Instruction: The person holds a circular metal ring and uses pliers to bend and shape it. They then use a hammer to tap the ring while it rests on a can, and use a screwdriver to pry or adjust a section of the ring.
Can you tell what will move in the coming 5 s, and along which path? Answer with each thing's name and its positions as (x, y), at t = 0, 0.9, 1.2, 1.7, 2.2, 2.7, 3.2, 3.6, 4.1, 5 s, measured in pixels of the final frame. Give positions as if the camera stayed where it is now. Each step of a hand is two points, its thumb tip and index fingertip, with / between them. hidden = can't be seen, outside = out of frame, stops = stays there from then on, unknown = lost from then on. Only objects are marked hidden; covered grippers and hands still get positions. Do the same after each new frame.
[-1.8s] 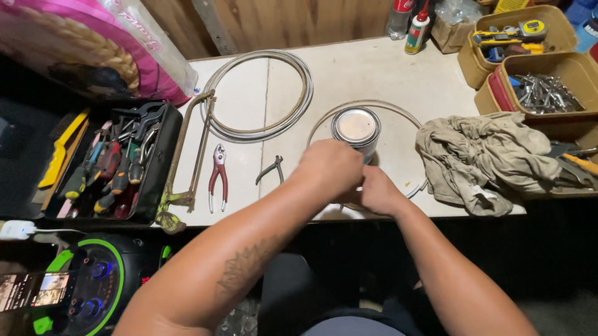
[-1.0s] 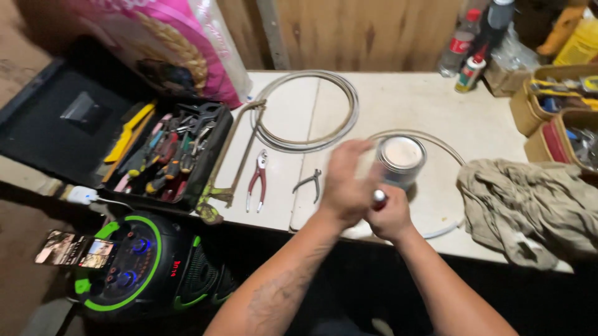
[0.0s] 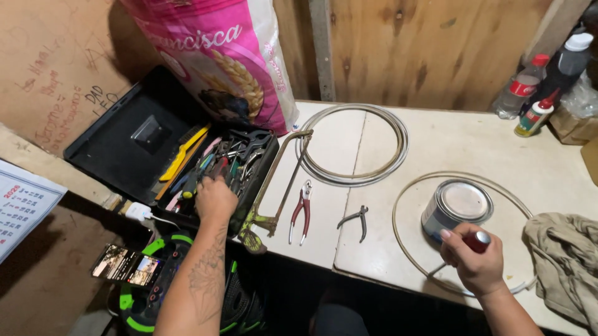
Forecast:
claw hammer with blue and black handle: hidden hidden hidden (195, 163) (181, 136) (159, 125) (235, 167) (304, 206) (435, 251) (436, 248)
red-handled screwdriver: (460, 253) (459, 253) (461, 253) (458, 253) (454, 249) (453, 250) (455, 249) (452, 247) (454, 245) (446, 244)
left hand: (224, 195)/(221, 187) (191, 179)/(193, 177) (182, 191)/(176, 190) (195, 167)/(189, 175) (180, 140)/(174, 132) (163, 134)/(158, 149) unknown
right hand: (444, 232)/(454, 251) (444, 231)/(452, 252) (448, 231)/(457, 250) (441, 233)/(451, 253) (433, 231)/(449, 249) (430, 230)/(445, 247) (431, 231)/(445, 247) (429, 229)/(439, 244) (429, 229)/(443, 244) (423, 233)/(440, 248)

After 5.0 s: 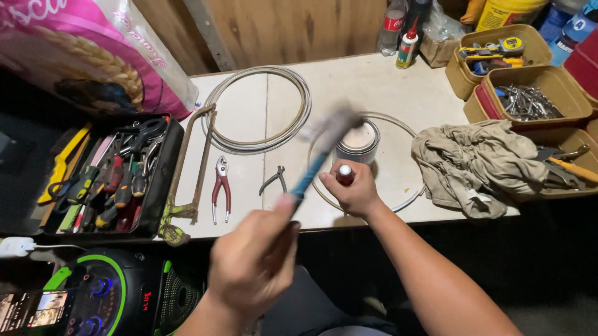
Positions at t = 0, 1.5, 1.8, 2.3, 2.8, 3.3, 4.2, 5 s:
claw hammer with blue and black handle: (304, 185) (300, 191) (288, 180) (298, 209) (312, 209) stops
red-handled screwdriver: (345, 181) (346, 181) (346, 179) (347, 189) (350, 179) (354, 172) (354, 166) (394, 184)
left hand: (293, 232)/(286, 199) (288, 226)/(286, 199) (277, 218)/(266, 192) (292, 234)/(290, 212) (309, 231)/(310, 214) stops
right hand: (325, 177)/(341, 186) (323, 177)/(341, 185) (322, 179)/(337, 185) (332, 164)/(327, 168) (325, 154)/(331, 173) (340, 135)/(343, 156) (346, 123)/(347, 145) (430, 148)/(425, 163)

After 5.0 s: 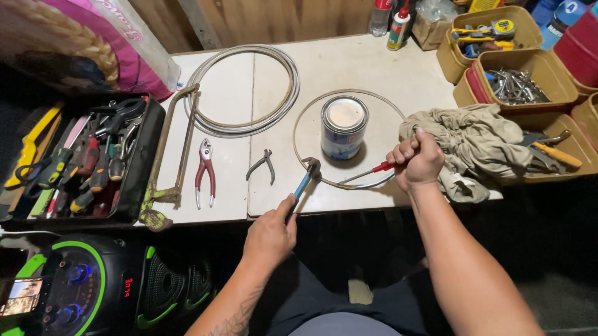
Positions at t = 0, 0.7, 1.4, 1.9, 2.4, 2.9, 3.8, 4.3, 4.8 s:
red-handled screwdriver: (383, 167) (357, 159) (359, 154) (350, 157) (348, 156) (349, 155) (350, 154) (349, 154) (338, 148)
left hand: (294, 217)/(294, 199) (294, 218)/(294, 198) (293, 219)/(291, 196) (294, 219)/(292, 195) (293, 219)/(292, 196) (293, 219)/(291, 196) (293, 218)/(291, 195) (293, 219)/(291, 196) (287, 208)/(282, 185)
right hand: (420, 130)/(415, 146) (347, 123)/(349, 152) (357, 124)/(359, 144) (344, 127)/(348, 148) (342, 126)/(345, 147) (343, 125)/(345, 145) (345, 123)/(349, 144) (345, 122)/(349, 143) (320, 123)/(332, 140)

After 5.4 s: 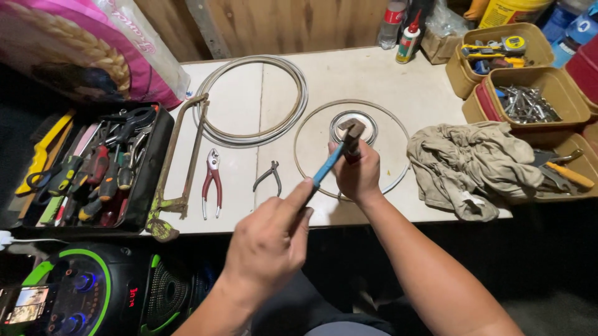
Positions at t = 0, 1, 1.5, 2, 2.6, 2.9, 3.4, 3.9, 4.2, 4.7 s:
claw hammer with blue and black handle: (318, 177) (298, 183) (298, 185) (320, 172) (304, 176) (306, 179) (289, 187) (281, 187) (296, 187) (322, 185)
red-handled screwdriver: (350, 163) (359, 168) (357, 167) (353, 161) (365, 161) (365, 162) (336, 164) (352, 162) (359, 167) (354, 165)
left hand: (308, 211)/(309, 179) (289, 217)/(285, 186) (289, 218)/(286, 189) (307, 208)/(307, 176) (293, 213)/(290, 181) (295, 214)/(292, 183) (278, 223)/(275, 191) (271, 221)/(266, 191) (284, 221)/(281, 192) (308, 219)/(310, 187)
right hand: (333, 141)/(344, 163) (346, 143)/(355, 161) (344, 143)/(353, 160) (341, 150)/(354, 168) (366, 126)/(366, 143) (362, 129)/(368, 146) (318, 137)/(318, 139) (339, 129)/(348, 147) (346, 141)/(353, 157) (334, 144)/(351, 163)

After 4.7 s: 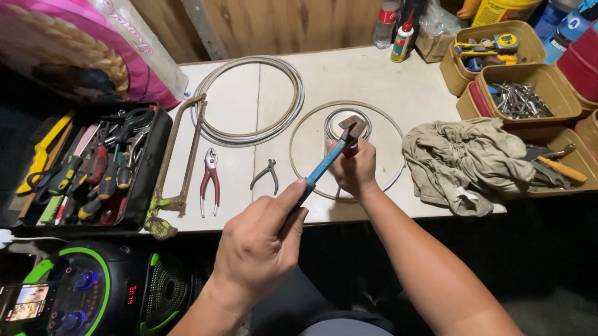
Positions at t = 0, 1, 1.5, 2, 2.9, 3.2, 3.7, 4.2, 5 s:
claw hammer with blue and black handle: (313, 177) (309, 169) (301, 173) (309, 168) (310, 174) (272, 140) (273, 144) (295, 154) (282, 180)
left hand: (301, 212)/(301, 180) (297, 205)/(298, 169) (292, 205)/(290, 173) (296, 211)/(293, 174) (301, 209)/(302, 175) (274, 205)/(258, 164) (266, 190)/(253, 152) (282, 200)/(277, 161) (280, 208)/(273, 183)
right hand: (328, 140)/(344, 159) (325, 142)/(337, 160) (323, 147)/(335, 161) (320, 149)/(333, 162) (322, 151)/(330, 161) (323, 150)/(335, 163) (325, 149)/(339, 164) (325, 151)/(336, 164) (332, 151)/(336, 167)

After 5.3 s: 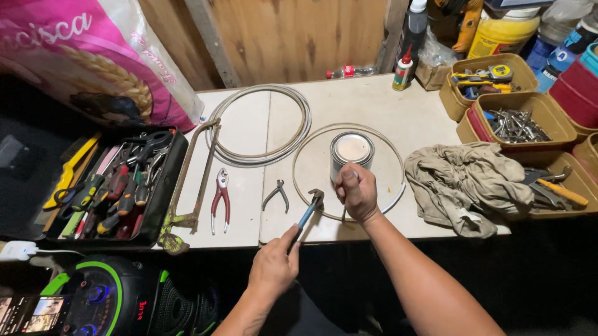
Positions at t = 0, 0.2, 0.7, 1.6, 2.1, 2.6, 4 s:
claw hammer with blue and black handle: (302, 222) (300, 228) (291, 223) (300, 225) (294, 230) (279, 212) (278, 201)
red-handled screwdriver: (348, 195) (349, 197) (357, 201) (366, 215) (360, 199) (376, 200) (381, 199)
single thin metal ring: (349, 172) (349, 172) (346, 173) (336, 164) (347, 170) (350, 170) (350, 165)
left hand: (298, 247)/(296, 225) (297, 251)/(295, 230) (290, 238)/(284, 228) (296, 248)/(297, 225) (293, 248)/(291, 226) (285, 225)/(273, 215) (341, 216)/(338, 213)
right hand: (344, 168)/(339, 186) (347, 170)/(341, 187) (358, 177)/(352, 193) (364, 211)/(360, 221) (369, 174)/(359, 188) (403, 174)/(389, 185) (414, 184)/(399, 192)

